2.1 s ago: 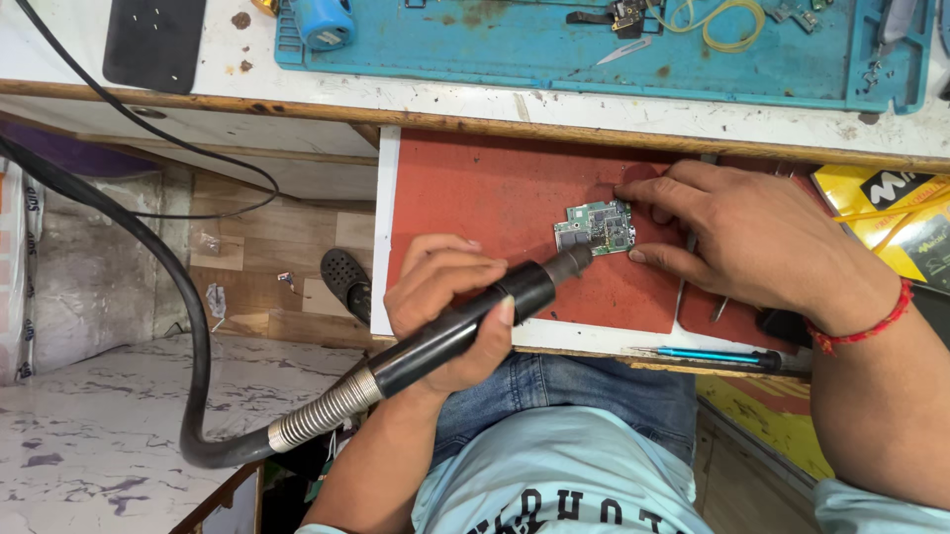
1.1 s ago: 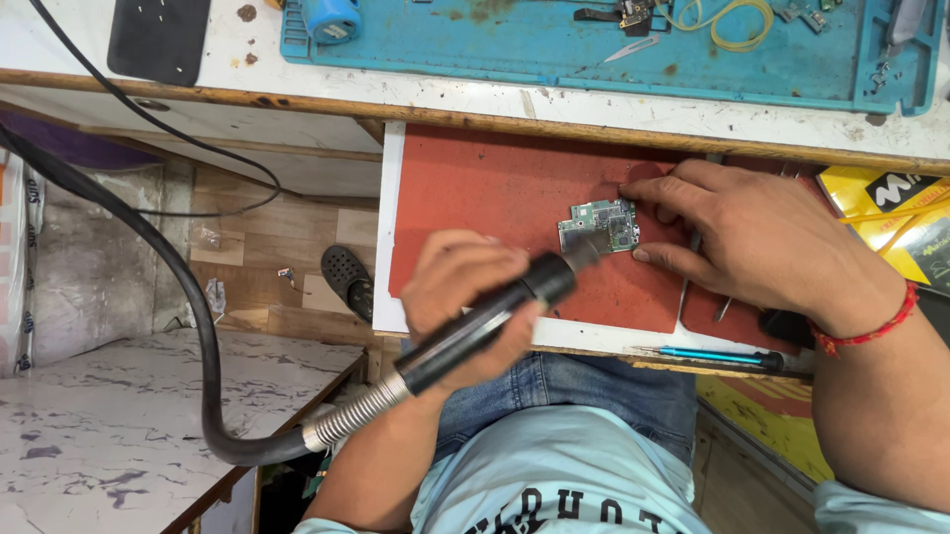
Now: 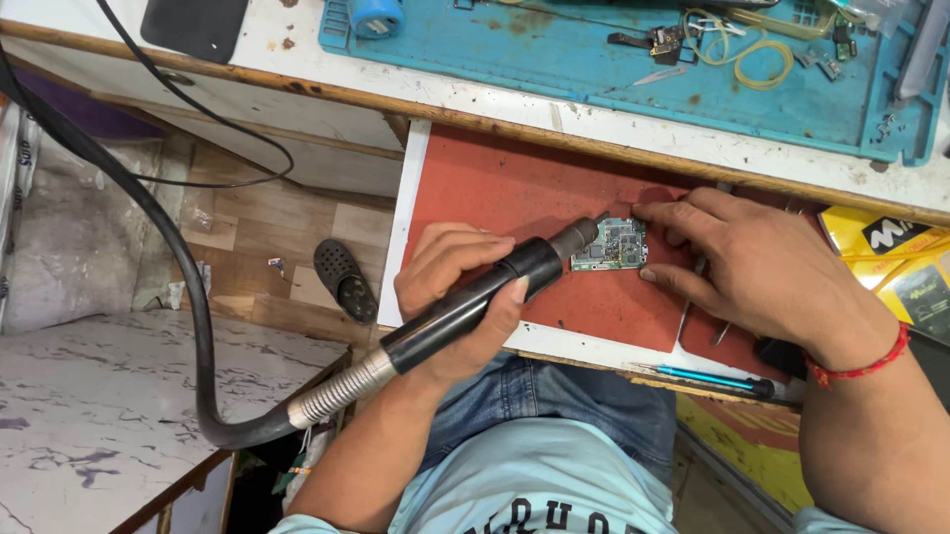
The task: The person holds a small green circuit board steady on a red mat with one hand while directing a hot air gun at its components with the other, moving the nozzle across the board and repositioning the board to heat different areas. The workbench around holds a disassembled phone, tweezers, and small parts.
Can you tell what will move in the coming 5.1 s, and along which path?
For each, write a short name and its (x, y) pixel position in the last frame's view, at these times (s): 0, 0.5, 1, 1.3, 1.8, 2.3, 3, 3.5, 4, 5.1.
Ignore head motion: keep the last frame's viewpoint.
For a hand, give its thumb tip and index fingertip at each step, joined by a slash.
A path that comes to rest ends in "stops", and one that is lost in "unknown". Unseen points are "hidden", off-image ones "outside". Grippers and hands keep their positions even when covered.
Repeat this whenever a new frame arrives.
black hot air gun: (460, 313) (453, 331) (450, 334) (443, 331) (434, 335) (426, 325) (427, 323) (433, 334) (446, 339) (460, 351)
left hand: (525, 281)/(507, 251) (516, 304)/(506, 274) (513, 304)/(501, 278) (501, 297)/(491, 268) (492, 302)/(482, 272) (481, 291)/(471, 261) (485, 289)/(477, 263) (493, 301)/(483, 271) (503, 316)/(495, 278) (512, 314)/(496, 275)
right hand: (646, 277)/(638, 207) (644, 276)/(635, 211) (640, 271)/(619, 203) (633, 274)/(621, 200) (629, 282)/(621, 210) (623, 275)/(610, 207) (627, 277)/(613, 209) (628, 281)/(620, 210) (623, 280)/(614, 216) (631, 283)/(628, 213)

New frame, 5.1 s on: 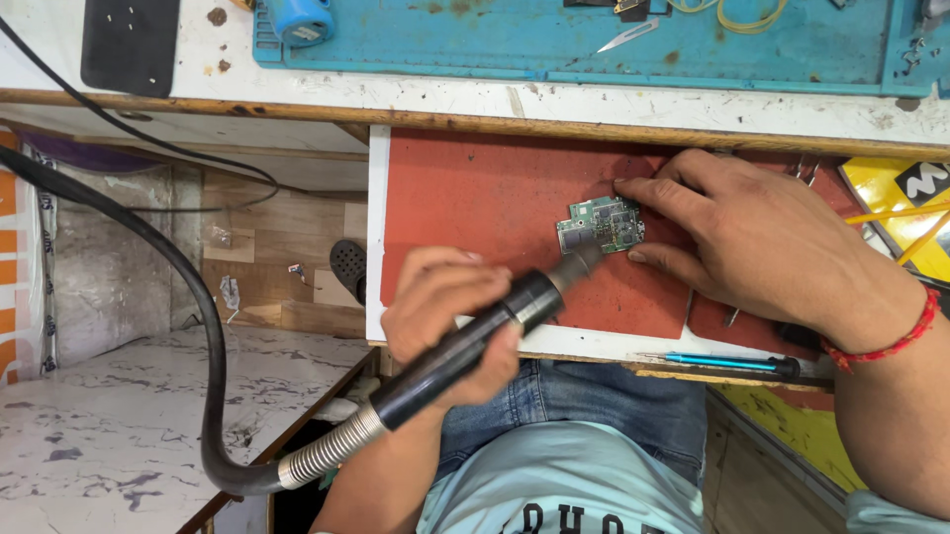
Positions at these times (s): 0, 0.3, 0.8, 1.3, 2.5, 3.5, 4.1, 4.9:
black hot air gun: (456, 356) (433, 329) (455, 330) (448, 338) (451, 330) (450, 350) (425, 348) (440, 329)
left hand: (506, 312)/(485, 273) (487, 287)/(464, 250) (522, 297)/(494, 252) (508, 302)/(487, 263) (509, 295)/(484, 254) (509, 313)/(487, 279) (476, 303)/(456, 271) (499, 289)/(480, 260)

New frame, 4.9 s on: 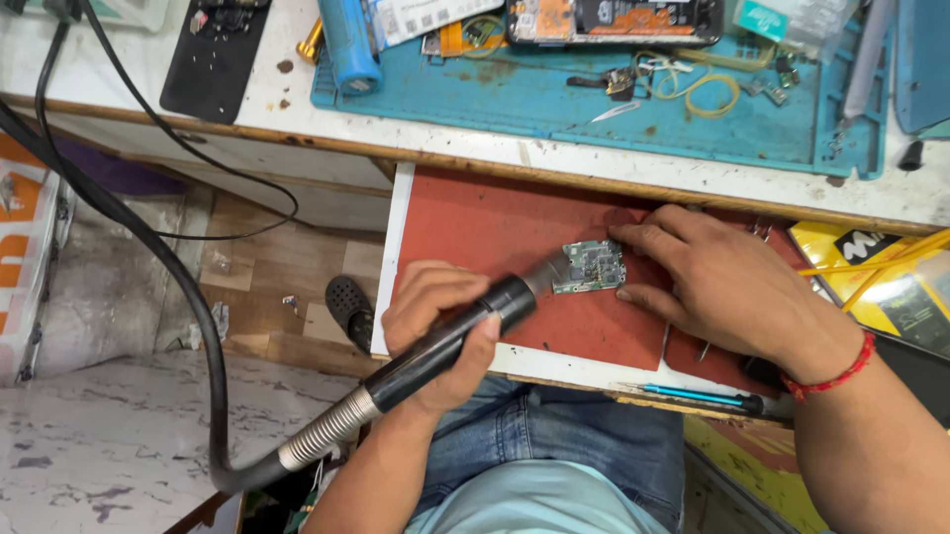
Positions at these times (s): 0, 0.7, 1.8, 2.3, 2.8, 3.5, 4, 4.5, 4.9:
black hot air gun: (439, 350) (435, 364) (471, 358) (473, 362) (477, 365) (461, 352) (450, 348) (450, 361) (440, 348)
left hand: (497, 317)/(481, 290) (491, 325)/(481, 301) (534, 342)/(514, 303) (536, 347)/(517, 309) (539, 350)/(520, 308) (526, 326)/(503, 287) (511, 317)/(488, 282) (513, 336)/(499, 299) (495, 308)/(476, 277)

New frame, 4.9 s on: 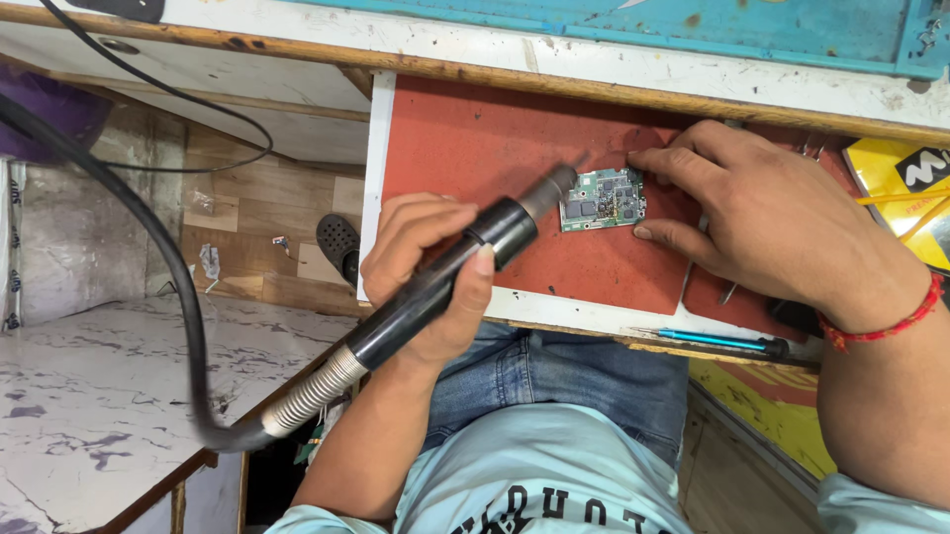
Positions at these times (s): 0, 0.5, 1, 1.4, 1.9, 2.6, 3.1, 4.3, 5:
black hot air gun: (433, 292) (455, 292) (444, 296) (437, 319) (430, 320) (431, 317) (443, 315) (469, 310) (438, 289)
left hand: (494, 247)/(472, 212) (523, 257)/(495, 216) (508, 255)/(485, 221) (498, 281)/(482, 247) (493, 278)/(477, 245) (495, 270)/(478, 242) (505, 280)/(489, 243) (539, 288)/(518, 240) (510, 254)/(481, 216)

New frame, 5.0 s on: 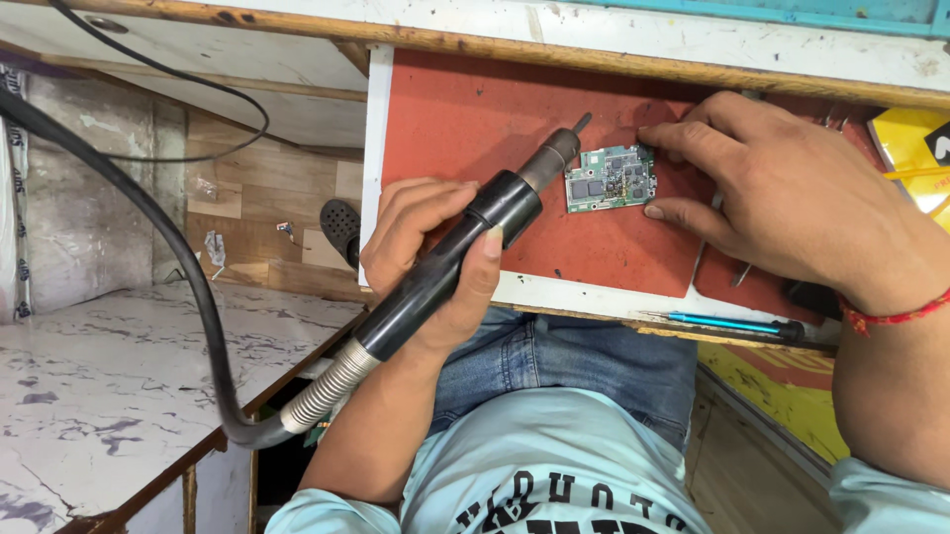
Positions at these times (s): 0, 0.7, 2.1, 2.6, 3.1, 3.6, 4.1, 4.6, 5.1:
black hot air gun: (441, 273) (451, 286) (482, 304) (454, 293) (443, 281) (464, 289) (431, 289) (432, 276) (448, 272)
left hand: (515, 236)/(485, 197) (517, 244)/(486, 205) (557, 289)/(534, 239) (520, 257)/(492, 215) (505, 238)/(475, 200) (533, 254)/(503, 211) (493, 244)/(474, 213) (490, 228)/(466, 197) (512, 235)/(485, 196)
right hand: (663, 215)/(653, 136) (663, 214)/(653, 135) (664, 216)/(654, 133) (663, 216)/(653, 134) (662, 216)/(652, 134) (663, 214)/(652, 133) (650, 211)/(643, 134) (641, 211)/(627, 126) (642, 210)/(631, 126)

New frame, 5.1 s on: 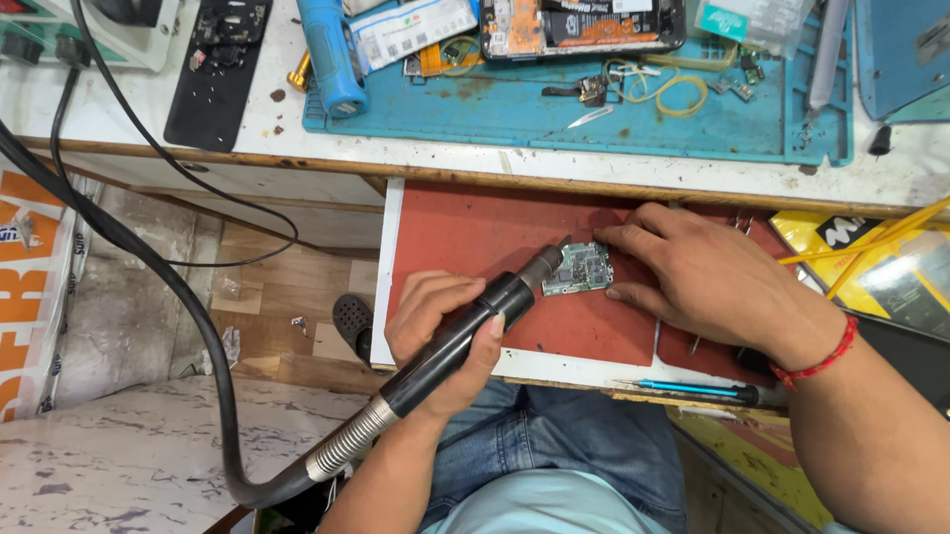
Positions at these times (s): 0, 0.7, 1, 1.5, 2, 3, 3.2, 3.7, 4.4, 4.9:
black hot air gun: (448, 352) (437, 361) (442, 359) (456, 361) (451, 360) (468, 371) (467, 377) (468, 374) (470, 374) (472, 365)
left hand: (502, 318)/(479, 287) (496, 331)/(478, 305) (493, 315)/(471, 289) (507, 321)/(483, 292) (507, 325)/(487, 296) (526, 346)/(506, 306) (530, 358)/(511, 319) (525, 346)/(506, 315) (525, 346)/(508, 317) (531, 338)/(512, 308)

